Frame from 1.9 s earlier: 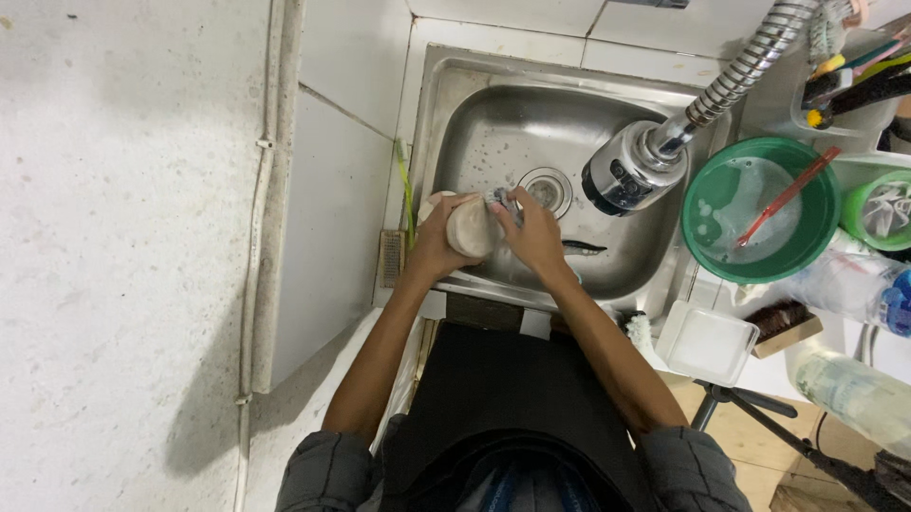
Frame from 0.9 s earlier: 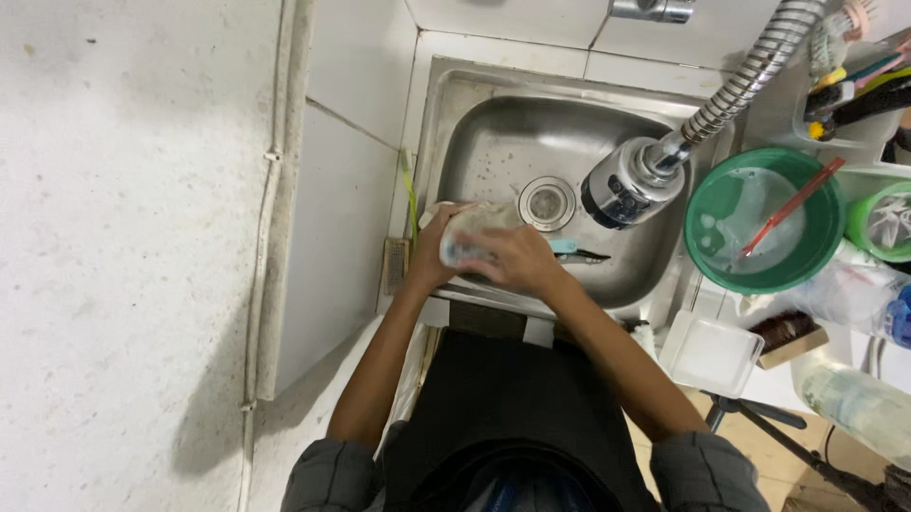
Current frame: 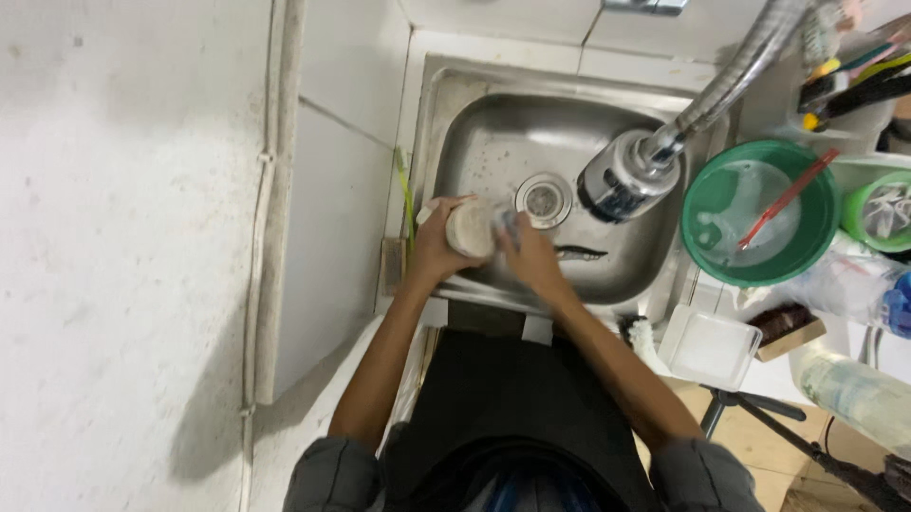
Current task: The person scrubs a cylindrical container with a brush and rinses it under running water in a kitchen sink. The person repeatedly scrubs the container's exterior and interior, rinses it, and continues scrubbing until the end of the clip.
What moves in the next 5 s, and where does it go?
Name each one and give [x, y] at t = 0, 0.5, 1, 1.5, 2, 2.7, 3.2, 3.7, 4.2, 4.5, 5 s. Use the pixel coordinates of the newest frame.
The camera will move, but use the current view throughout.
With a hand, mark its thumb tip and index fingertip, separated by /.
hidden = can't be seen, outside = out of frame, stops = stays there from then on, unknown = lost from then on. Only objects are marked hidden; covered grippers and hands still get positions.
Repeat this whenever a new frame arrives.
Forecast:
beige shoe: [468, 228] [458, 224] [468, 228] [472, 232] [465, 226] [459, 217] [470, 225] [473, 219] [514, 238] [519, 236] [504, 226]
light blue dish brush: [510, 226] [491, 220] [515, 209] [514, 209] [498, 235] [507, 241] [515, 210] [521, 214] [613, 257] stops
left hand: [490, 257]/[467, 202] [488, 253]/[464, 200] [486, 263]/[467, 204] [490, 262]/[478, 203] [486, 261]/[471, 206] [485, 253]/[467, 207] [491, 255]/[469, 198] [495, 255]/[467, 197] [535, 283]/[520, 230] [519, 272]/[500, 196] [506, 254]/[506, 167]
right hand: [495, 229]/[507, 216] [473, 221]/[486, 208] [497, 211]/[510, 204] [496, 207]/[509, 201] [478, 234]/[486, 216] [453, 233]/[462, 213] [500, 204]/[513, 200] [505, 219]/[518, 210] [547, 195]/[545, 197] [527, 222]/[576, 175] [512, 239]/[518, 194]

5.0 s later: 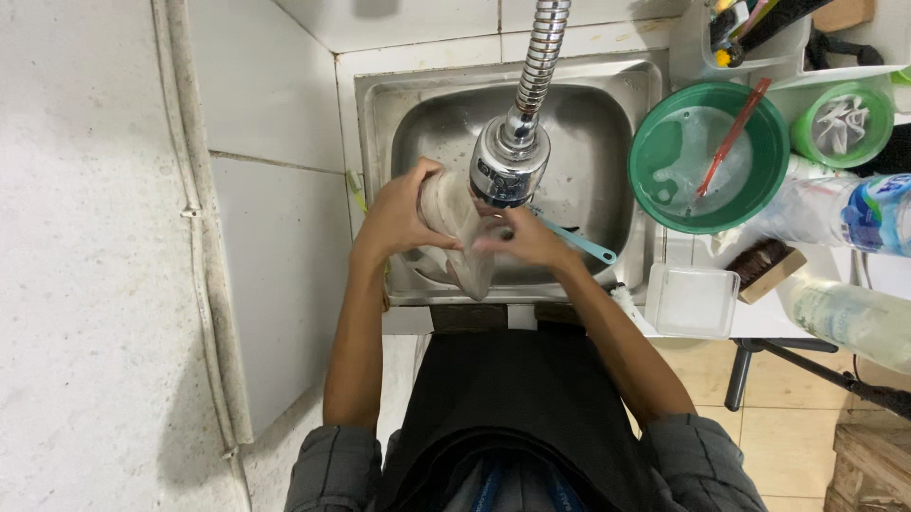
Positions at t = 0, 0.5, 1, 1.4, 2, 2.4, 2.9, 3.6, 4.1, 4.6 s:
beige shoe: [460, 228] [475, 229] [521, 232] [545, 233] [537, 238] [476, 240] [454, 245] [446, 245] [448, 243] [449, 237]
small black brush: hidden [509, 250] [644, 170] [652, 169] [658, 165] [489, 230] [435, 273] [452, 240] [464, 249] [473, 228]
left hand: [463, 255]/[446, 171] [482, 255]/[466, 201] [515, 263]/[515, 210] [545, 266]/[540, 208] [541, 266]/[532, 210] [479, 257]/[482, 216] [447, 264]/[446, 225] [447, 262]/[447, 221] [457, 269]/[446, 222] [454, 266]/[442, 218]
right hand: [473, 238]/[472, 193] [522, 255]/[523, 253] [653, 188]/[652, 177] [674, 186]/[659, 182] [657, 181]/[657, 152] [500, 239]/[490, 223] [452, 275]/[437, 273] [454, 245]/[454, 246] [461, 251]/[458, 244] [463, 235]/[459, 220]

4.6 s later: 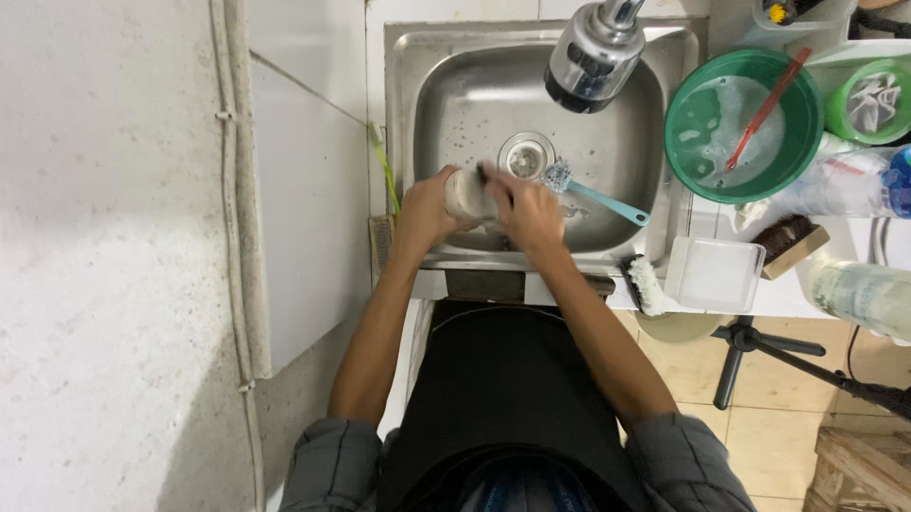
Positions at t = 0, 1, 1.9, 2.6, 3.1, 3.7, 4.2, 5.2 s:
small black brush: [497, 186] [495, 179] [506, 214] [514, 220] [515, 183] [531, 219] [528, 198] [506, 220]
left hand: [473, 227]/[464, 177] [471, 234]/[462, 181] [470, 232]/[450, 182] [467, 232]/[446, 184] [471, 233]/[445, 190] [468, 233]/[442, 192] stops
right hand: [487, 192]/[483, 178] [489, 189]/[490, 185] [509, 211]/[507, 209] [515, 223]/[511, 217] [520, 197]/[516, 185] [533, 222]/[531, 214] [526, 209]/[528, 201] [495, 228]/[493, 214]

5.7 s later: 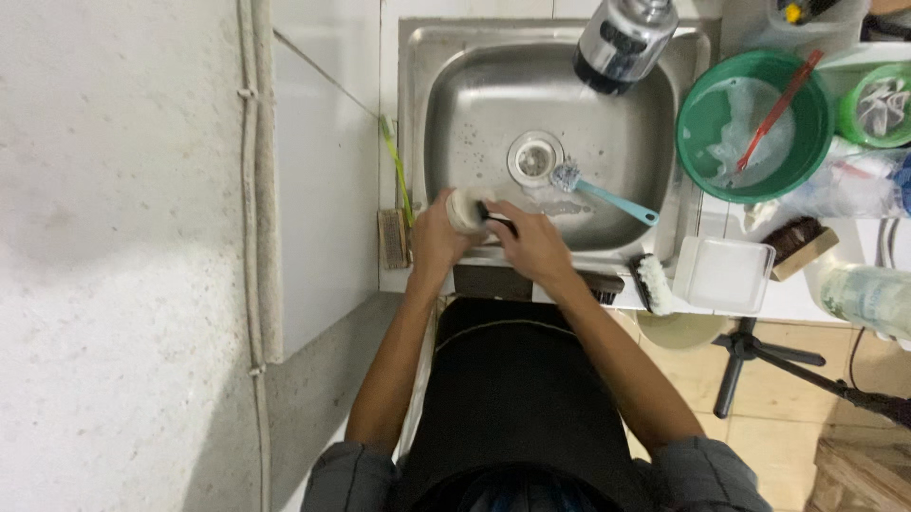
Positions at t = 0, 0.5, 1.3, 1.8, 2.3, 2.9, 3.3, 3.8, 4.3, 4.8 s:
beige shoe: [468, 210] [483, 209] [472, 212] [484, 218] [474, 212] [489, 212] [485, 209] [478, 208] [480, 208] [485, 210]
small black brush: [500, 219] [520, 213] [493, 200] [506, 184] [494, 196] [540, 183] [544, 190] [526, 190] [538, 201] [533, 170]
right hand: [497, 224]/[489, 207] [514, 225]/[510, 210] [496, 211]/[489, 198] [496, 201]/[492, 186] [502, 221]/[495, 208] [541, 201]/[538, 193] [545, 212]/[542, 202] [529, 220]/[524, 209] [539, 224]/[536, 206] [531, 192]/[530, 181]

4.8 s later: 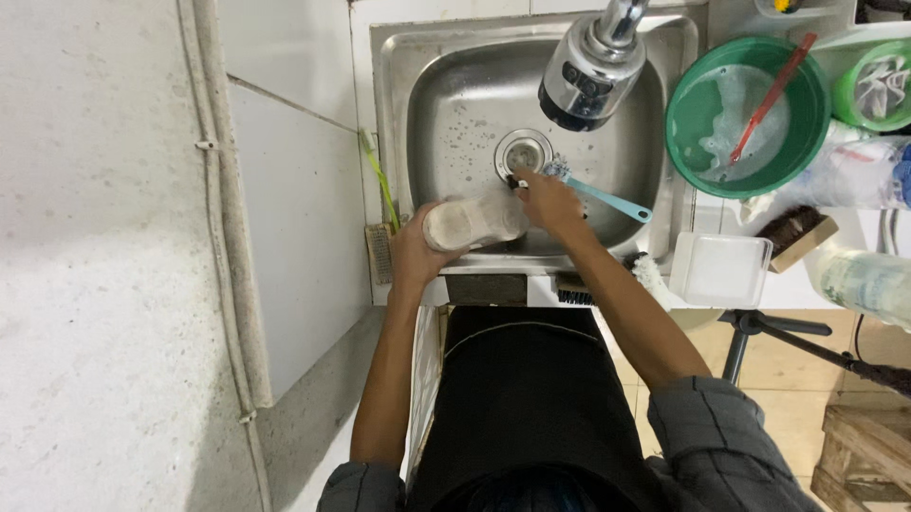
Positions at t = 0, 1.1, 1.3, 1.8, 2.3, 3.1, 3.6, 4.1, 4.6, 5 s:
beige shoe: [474, 222] [478, 211] [484, 202] [507, 183] [482, 170] [486, 170] [468, 174] [448, 194] [435, 173] [412, 169]
light blue dish brush: [601, 195] [601, 195] [601, 195] [601, 195] [601, 195] [601, 195] [607, 200] [613, 204] [509, 170] [535, 201]
small black brush: [518, 183] [481, 229] [544, 209] [544, 219] stops
left hand: [471, 249]/[444, 206] [479, 233]/[468, 192] [483, 230]/[469, 178] [502, 210]/[500, 148] [484, 205]/[482, 146] [484, 207]/[488, 133] [468, 219]/[460, 130] [447, 233]/[437, 159] [441, 214]/[434, 141] [426, 210]/[405, 134]
right hand: [521, 195]/[520, 184] [497, 222]/[468, 209] [543, 222]/[531, 208] outside [510, 129]/[491, 139] [520, 162]/[492, 168] [506, 164]/[483, 177] [538, 186]/[538, 153] [495, 182]/[483, 170] [518, 143]/[510, 172]

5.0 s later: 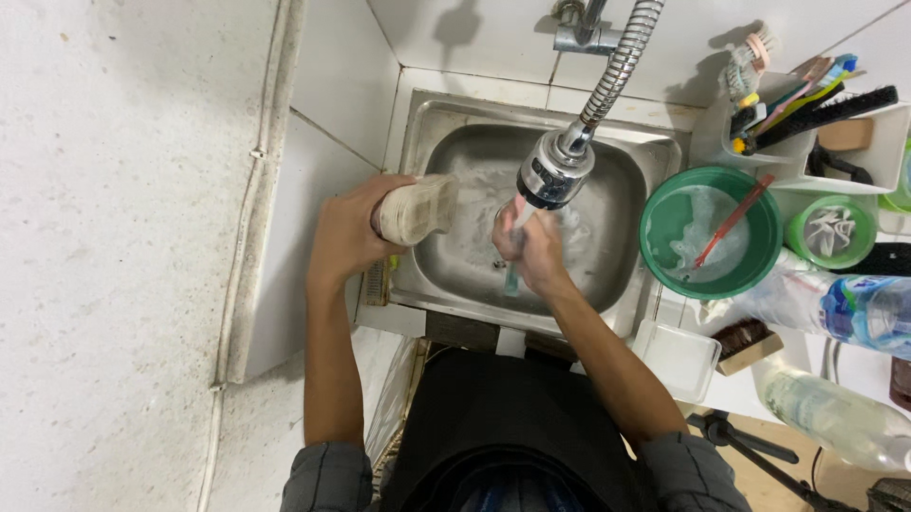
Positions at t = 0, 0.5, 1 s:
beige shoe: [416, 209] [420, 221] [440, 219]
left hand: [420, 245]/[416, 180] [423, 244]/[420, 188] [437, 255]/[443, 192]
right hand: [512, 208]/[500, 230] [507, 203]/[509, 209] [586, 76]/[608, 51]

